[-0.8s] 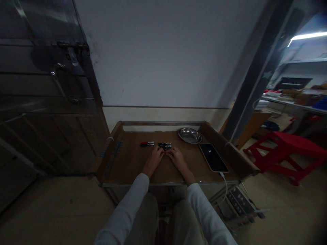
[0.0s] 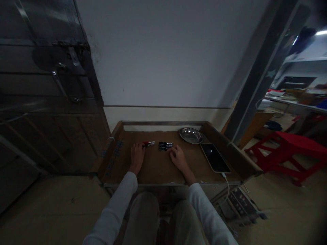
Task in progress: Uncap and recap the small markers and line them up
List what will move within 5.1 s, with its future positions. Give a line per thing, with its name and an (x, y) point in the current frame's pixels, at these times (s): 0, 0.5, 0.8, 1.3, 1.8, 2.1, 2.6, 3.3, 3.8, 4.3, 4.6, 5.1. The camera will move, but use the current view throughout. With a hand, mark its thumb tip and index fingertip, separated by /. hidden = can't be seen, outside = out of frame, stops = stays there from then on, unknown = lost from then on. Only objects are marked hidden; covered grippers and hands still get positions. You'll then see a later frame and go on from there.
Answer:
red-capped small marker: (148, 142) (148, 142) (148, 142) (148, 142) (148, 142) (148, 142) (148, 142) (149, 142) (162, 151) (163, 146) (167, 157) (166, 153)
black-capped small marker: (148, 145) (164, 146) (167, 147) (164, 147) (165, 151) stops
left hand: (143, 148)/(144, 146) (162, 147)/(163, 146) (165, 145)/(166, 140) (154, 143)/(153, 142) (161, 151)/(161, 150) (161, 152)/(161, 153) (163, 154)/(164, 154) (146, 145)/(147, 140) (160, 150)/(160, 146) (155, 141)/(153, 137) (162, 154)/(161, 154) (163, 155)/(165, 154)
right hand: (171, 152)/(167, 151) (170, 147)/(167, 146) (171, 149)/(168, 147) (177, 152)/(173, 149) (171, 156)/(168, 156) (170, 157)/(169, 155) (168, 154)/(165, 153) (169, 156)/(164, 154) (169, 147)/(167, 144) (170, 150)/(168, 147) (171, 151)/(170, 147) (169, 156)/(168, 154)

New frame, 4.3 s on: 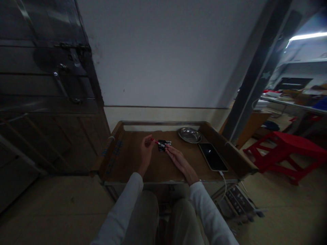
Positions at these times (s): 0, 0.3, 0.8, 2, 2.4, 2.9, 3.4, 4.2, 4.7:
red-capped small marker: (162, 146) (166, 156) (166, 152) stops
left hand: (155, 141)/(152, 137) (161, 153)/(160, 153) (163, 154)/(165, 153) (151, 148)/(151, 142) (151, 148)/(152, 144) (162, 154)/(162, 154) (160, 145)/(161, 144) (161, 146)/(162, 145) (162, 147)/(164, 145)
right hand: (170, 149)/(167, 146) (171, 150)/(169, 147) (169, 155)/(168, 153) (177, 150)/(175, 144) (177, 151)/(174, 146) (171, 154)/(170, 152) (171, 149)/(170, 147) (169, 147)/(167, 145) (167, 149)/(164, 146)

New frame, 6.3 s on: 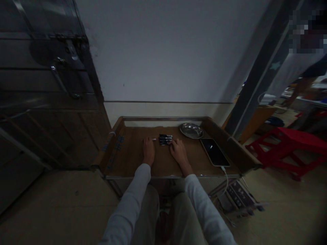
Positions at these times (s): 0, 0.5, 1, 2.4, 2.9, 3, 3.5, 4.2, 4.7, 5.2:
black-capped small marker: (165, 141) (165, 141) (165, 141) (165, 141) (165, 141) (166, 139) (167, 140) (166, 143) (157, 141) (151, 142)
black-capped small marker: (165, 144) (166, 143) (166, 142) (152, 140) (148, 140) stops
left hand: (150, 141)/(152, 138) (163, 146)/(164, 146) (164, 146)/(166, 144) (150, 143)/(152, 140) (161, 142)/(163, 142) (162, 142)/(163, 142) (164, 142)/(166, 143) (164, 145)/(164, 144) (157, 143)/(158, 141) unknown
right hand: (172, 146)/(170, 144) (171, 146)/(170, 145) (168, 146)/(166, 145) (172, 146)/(168, 141) (172, 144)/(171, 141) (171, 143)/(171, 141) (169, 144)/(167, 143) (174, 143)/(174, 143) (169, 147)/(168, 135) (170, 144)/(166, 138)

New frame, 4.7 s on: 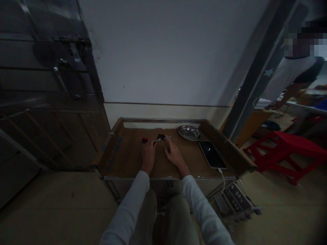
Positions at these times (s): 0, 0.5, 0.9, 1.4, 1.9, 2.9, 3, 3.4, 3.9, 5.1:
black-capped small marker: (162, 137) (162, 137) (162, 137) (162, 137) (162, 137) (165, 138) (166, 139) (166, 145) (163, 143) (146, 144)
black-capped small marker: (156, 142) (151, 142) (146, 143) stops
right hand: (167, 148)/(166, 136) (168, 145)/(165, 139) (167, 145)/(164, 140) (169, 144)/(169, 141) (168, 144)/(167, 143) (168, 144)/(166, 143) (170, 143)/(168, 142) (172, 143)/(171, 141) (170, 145)/(167, 140) (170, 141)/(168, 137)

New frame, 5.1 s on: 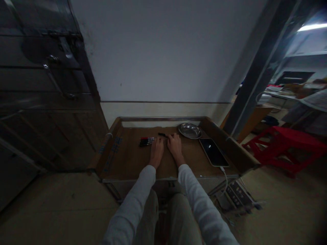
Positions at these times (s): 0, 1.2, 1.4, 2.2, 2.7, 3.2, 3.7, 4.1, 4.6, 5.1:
black-capped small marker: (164, 135) (164, 134) (164, 134) (166, 136) (161, 142) (151, 144) (145, 147) stops
right hand: (170, 139)/(167, 136) (170, 141)/(167, 140) (169, 141)/(166, 141) (172, 142)/(170, 140) (171, 143)/(168, 142) (164, 150)/(165, 135) (169, 150)/(169, 143) (171, 151)/(170, 145) stops

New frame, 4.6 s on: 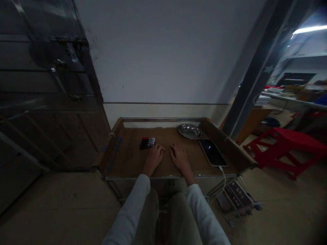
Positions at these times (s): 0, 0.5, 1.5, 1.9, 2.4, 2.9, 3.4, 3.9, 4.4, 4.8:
black-capped small marker: (147, 146) (147, 146) (162, 133) (163, 140) stops
black-capped small marker: (147, 144) (147, 144) (147, 144) (147, 144) (147, 144) (147, 144) (148, 143) (166, 142) (161, 136) (164, 142)
left hand: (162, 152)/(165, 152) (142, 149)/(142, 146) (158, 130)/(158, 126) (159, 142)/(160, 140) (162, 147)/(162, 145) (161, 142)/(160, 141) (146, 147)/(145, 145) (166, 145)/(166, 142) (155, 133)/(154, 131) (161, 145)/(162, 145)
right hand: (172, 151)/(170, 146) (172, 149)/(171, 146) (168, 139)/(166, 137) (166, 143)/(163, 141) (167, 147)/(166, 145) (170, 142)/(167, 142) (169, 144)/(166, 142) (170, 141)/(166, 141) (170, 142)/(168, 140) (167, 143)/(166, 142)

